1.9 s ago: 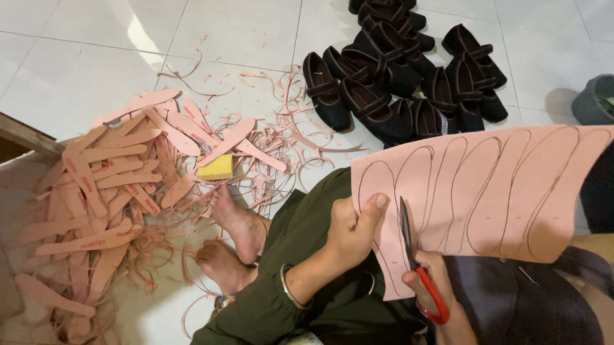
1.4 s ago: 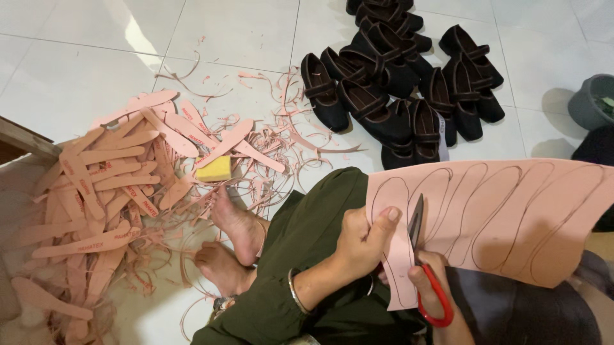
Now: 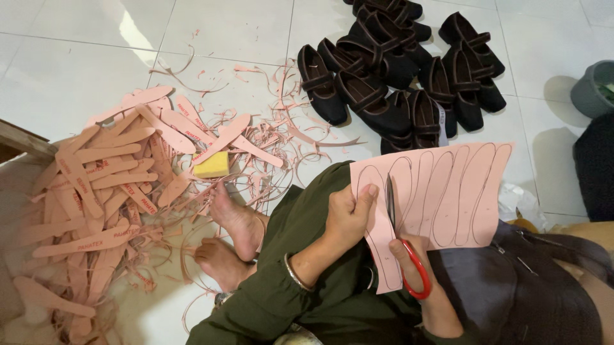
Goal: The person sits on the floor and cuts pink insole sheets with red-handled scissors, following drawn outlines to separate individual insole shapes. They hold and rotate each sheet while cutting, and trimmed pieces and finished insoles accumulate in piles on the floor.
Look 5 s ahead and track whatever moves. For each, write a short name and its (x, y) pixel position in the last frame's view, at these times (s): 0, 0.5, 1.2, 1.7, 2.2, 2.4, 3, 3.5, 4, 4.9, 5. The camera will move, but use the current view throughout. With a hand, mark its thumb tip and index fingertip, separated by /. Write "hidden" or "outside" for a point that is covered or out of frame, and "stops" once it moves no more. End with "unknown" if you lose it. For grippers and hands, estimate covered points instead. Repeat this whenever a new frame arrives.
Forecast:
red-handled scissors: (399, 238) (395, 237) (401, 230) (403, 224) (397, 227) (391, 237) (352, 231) (459, 151) (378, 151) (389, 148) (397, 147)
large pink insole sheet: (446, 196) (444, 199) (454, 207) (450, 203) (433, 190) (437, 200) (348, 193) (279, 188) (289, 184) (171, 119) (197, 160)
pink strip with one insole outline: (377, 225) (374, 224) (380, 226) (383, 228) (375, 236) (370, 260) (174, 258) (151, 207) (257, 191) (139, 171) (162, 204)
left hand: (373, 187)/(374, 193) (372, 187)/(375, 193) (381, 196)/(380, 205) (380, 194)/(380, 208) (377, 206)/(373, 219) (370, 232)/(361, 245) (189, 219)/(189, 222) (155, 179)/(183, 185) (262, 192)/(272, 201) (111, 115)/(119, 109) (148, 151)/(154, 148)
right hand: (393, 239)/(379, 249) (386, 241)/(379, 251) (396, 234)/(382, 248) (401, 226)/(379, 241) (393, 227)/(380, 240) (389, 243)/(379, 250) (346, 258)/(343, 254) (438, 164)/(451, 176) (358, 166)/(394, 167) (374, 155)/(408, 164) (385, 155)/(417, 164)

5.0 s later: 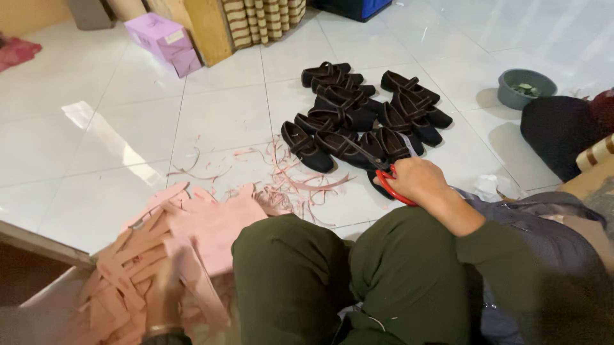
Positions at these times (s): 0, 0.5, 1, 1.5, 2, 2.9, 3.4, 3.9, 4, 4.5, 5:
red-handled scissors: (380, 171) (334, 144) (348, 150) (361, 158) (367, 155) (337, 180) (332, 181) (331, 180) (331, 181) (338, 185) (343, 183)
pink strip with one insole outline: (197, 280) (166, 264) (313, 181) (327, 203) (330, 203) (312, 192) (318, 194) (318, 194) (318, 194) (325, 196) (327, 197)
left hand: (179, 233)/(182, 231) (162, 229)/(168, 227) (315, 158)/(313, 150) (332, 182)/(333, 172) (334, 187)/(337, 178) (310, 175)/(303, 170) (318, 177)/(309, 171) (317, 177)/(308, 171) (317, 177)/(308, 171) (322, 179)/(311, 172) (328, 179)/(318, 171)
right hand: (373, 179)/(401, 180) (319, 155)/(327, 159) (333, 157)/(332, 157) (346, 169)/(348, 167) (350, 166)/(354, 164) (333, 187)/(333, 195) (328, 188)/(332, 199) (328, 185)/(334, 200) (328, 186)/(335, 201) (333, 187)/(341, 202) (335, 185)/(340, 198)

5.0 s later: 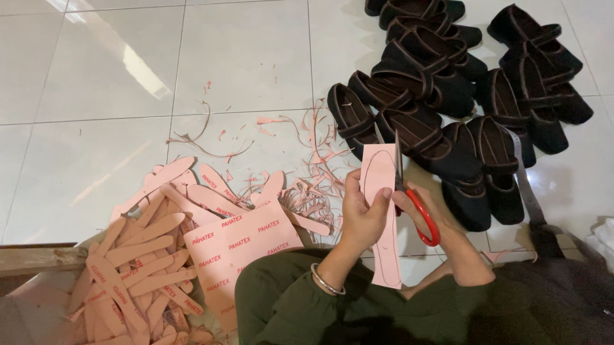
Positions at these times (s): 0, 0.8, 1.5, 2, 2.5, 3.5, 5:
red-handled scissors: (402, 188) (403, 187) (408, 185) (406, 180) (390, 196) (390, 194) (373, 202)
pink strip with one insole outline: (382, 215) (384, 215) (375, 220) (354, 212) (338, 212) (335, 222) (294, 196)
left hand: (387, 189)/(375, 172) (387, 191)/(373, 171) (387, 196)/(379, 174) (350, 182)/(372, 164) (382, 200)/(367, 166) (365, 184)/(384, 190) (350, 178)/(355, 177)
right hand: (393, 193)/(392, 201) (396, 191)/(403, 211) (409, 191)/(404, 212) (412, 182)/(389, 198) (385, 205)/(377, 205) (387, 202)/(380, 217) (373, 219)/(372, 216)

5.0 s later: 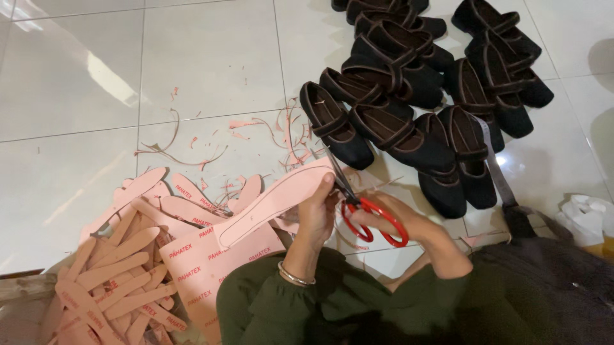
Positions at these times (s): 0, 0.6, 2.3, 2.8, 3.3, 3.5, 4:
red-handled scissors: (353, 199) (306, 189) (296, 189) (290, 190) (293, 192) (301, 191) (312, 189)
pink strip with one insole outline: (273, 199) (240, 216) (234, 213) (232, 213) (236, 216) (243, 214) (252, 221)
left hand: (329, 176)/(334, 175) (284, 172)/(295, 174) (273, 169)/(282, 168) (265, 172)/(274, 172) (267, 174)/(276, 172) (275, 176)/(284, 174) (285, 179)/(292, 175)
right hand: (354, 216)/(353, 213) (447, 176)/(465, 156) unknown

